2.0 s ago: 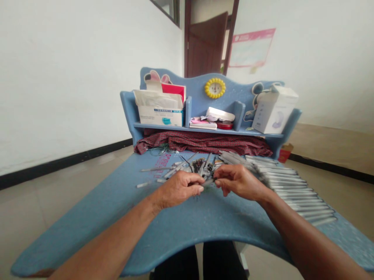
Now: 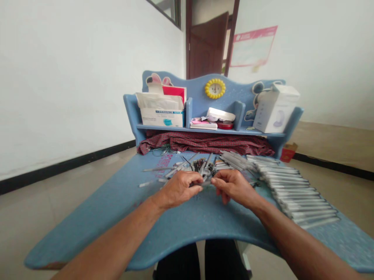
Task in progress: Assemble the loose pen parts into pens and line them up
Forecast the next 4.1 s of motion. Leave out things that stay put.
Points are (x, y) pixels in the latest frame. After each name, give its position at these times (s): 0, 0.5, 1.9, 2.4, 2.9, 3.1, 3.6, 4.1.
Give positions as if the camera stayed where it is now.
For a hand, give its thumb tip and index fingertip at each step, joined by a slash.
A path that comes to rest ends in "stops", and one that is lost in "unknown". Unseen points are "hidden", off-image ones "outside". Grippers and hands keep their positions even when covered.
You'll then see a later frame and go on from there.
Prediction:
translucent gel pen with black end: (207, 182) (209, 179) (223, 189) (211, 208) (202, 214) (203, 214) (211, 215) (225, 219)
clear pen cap: hidden hidden hidden (158, 203) (164, 200) (164, 198) (182, 202) (198, 210)
left hand: (200, 189)/(202, 188) (199, 190)/(200, 188) (187, 179)/(189, 181) (177, 184)/(174, 188) (158, 205)/(155, 208) (154, 208)/(152, 213) (180, 208)/(180, 211) (197, 218)/(199, 219)
right hand: (208, 183)/(214, 188) (218, 174)/(220, 178) (232, 197)/(230, 199) (223, 216)/(221, 219) (214, 222)/(213, 227) (214, 223)/(213, 229) (222, 223)/(219, 229) (243, 227)/(253, 242)

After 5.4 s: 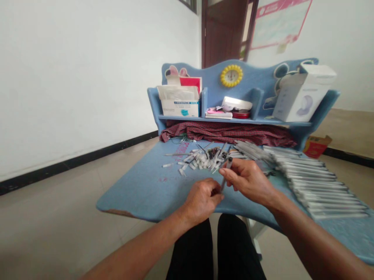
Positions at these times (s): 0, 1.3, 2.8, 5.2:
translucent gel pen with black end: (225, 176) (222, 178) (321, 183) hidden
left hand: (221, 197)/(219, 200) (219, 197)/(216, 200) (223, 194)/(220, 191) (183, 174)/(184, 177)
right hand: (221, 172)/(226, 180) (219, 176)/(222, 183) (326, 181)/(316, 181) (248, 189)/(247, 192)

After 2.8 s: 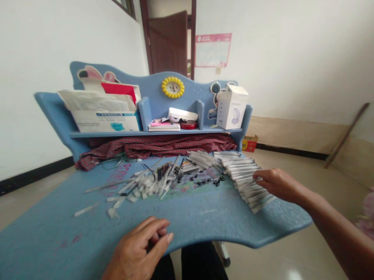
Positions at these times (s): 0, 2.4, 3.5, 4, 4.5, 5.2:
translucent pen barrel: (105, 187) (105, 187) hidden (120, 170) (121, 177) (117, 179)
left hand: (172, 235)/(170, 231) (105, 231)/(109, 234) (111, 189)/(112, 191) (125, 175)/(121, 175) (122, 181)/(124, 178) (119, 185)/(118, 184)
right hand: (260, 181)/(254, 182) (200, 216)/(201, 219) (182, 214)/(184, 214) (175, 188)/(174, 189) (158, 200)/(162, 199) (113, 205)/(107, 208)

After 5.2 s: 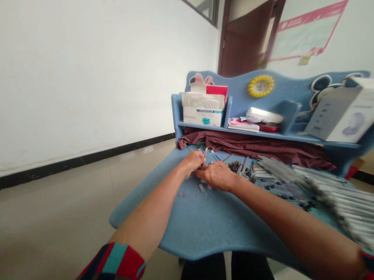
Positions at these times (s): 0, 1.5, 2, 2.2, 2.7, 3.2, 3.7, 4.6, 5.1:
translucent pen barrel: (205, 156) hidden (226, 150) (224, 150) (226, 155) (230, 162) (232, 165) (236, 169) (239, 170)
left hand: (205, 161)/(206, 160) (218, 154)/(216, 159) (227, 157)/(226, 158) (226, 155)/(225, 158) (229, 161)/(229, 156) (232, 170)/(232, 167) (232, 172)/(232, 171) (233, 178)/(233, 175) (236, 179)/(236, 179)
right hand: (205, 175)/(199, 175) (215, 156)/(210, 156) (232, 139)/(225, 136) (241, 155)/(237, 156) (244, 184)/(244, 185) (248, 183)/(247, 185) (249, 183)/(246, 183) (250, 180)/(246, 182) (259, 160)/(260, 158)

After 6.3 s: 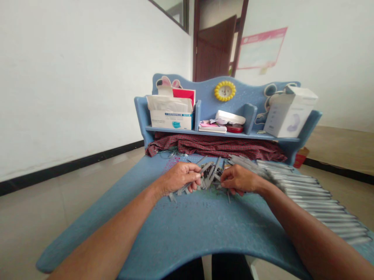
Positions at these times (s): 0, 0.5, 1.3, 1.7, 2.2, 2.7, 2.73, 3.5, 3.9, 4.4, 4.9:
translucent pen barrel: (199, 173) (197, 165) (190, 159) (191, 161) (203, 182) (202, 184) (202, 185) (200, 193) (199, 190) (201, 190) (207, 182)
small black pen end plug: hidden hidden (208, 174) (208, 178) (219, 163) (216, 165) (216, 165) hidden hidden hidden hidden
left hand: (203, 177)/(203, 177) (202, 169)/(201, 169) (193, 159)/(190, 156) (196, 162)/(194, 160) (209, 186)/(210, 187) (210, 189)/(210, 189) (209, 189)/(210, 189) (208, 197)/(207, 193) (207, 195)/(205, 190) stops
right hand: (222, 187)/(222, 189) (234, 184)/(229, 185) (210, 175)/(209, 175) (210, 178)/(208, 177) (222, 164)/(219, 162) (219, 166)/(217, 165) (219, 166)/(217, 165) (217, 180)/(224, 189) (217, 174)/(221, 180) (216, 170)/(222, 183) (213, 176)/(226, 186)

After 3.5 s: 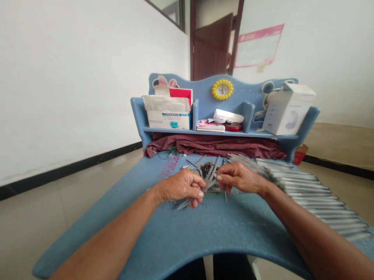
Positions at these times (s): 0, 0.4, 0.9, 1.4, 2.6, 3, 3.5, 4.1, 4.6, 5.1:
translucent pen barrel: (199, 194) (198, 191) (199, 190) (205, 182) (207, 175) (190, 158) (188, 158) (191, 161) stops
left hand: (207, 198)/(205, 193) (206, 195)/(204, 191) (207, 195)/(204, 191) (205, 194)/(203, 191) (202, 178)/(198, 178) (193, 162)/(193, 153) (193, 162)/(189, 156) (198, 167)/(193, 160) (200, 169)/(197, 166) (201, 169)/(199, 169)
right hand: (216, 180)/(223, 189) (215, 174)/(220, 180) (214, 170)/(221, 183) (211, 176)/(225, 185) (217, 171)/(225, 180) (218, 192)/(219, 192) (199, 189)/(207, 185) (200, 184)/(204, 186) stops

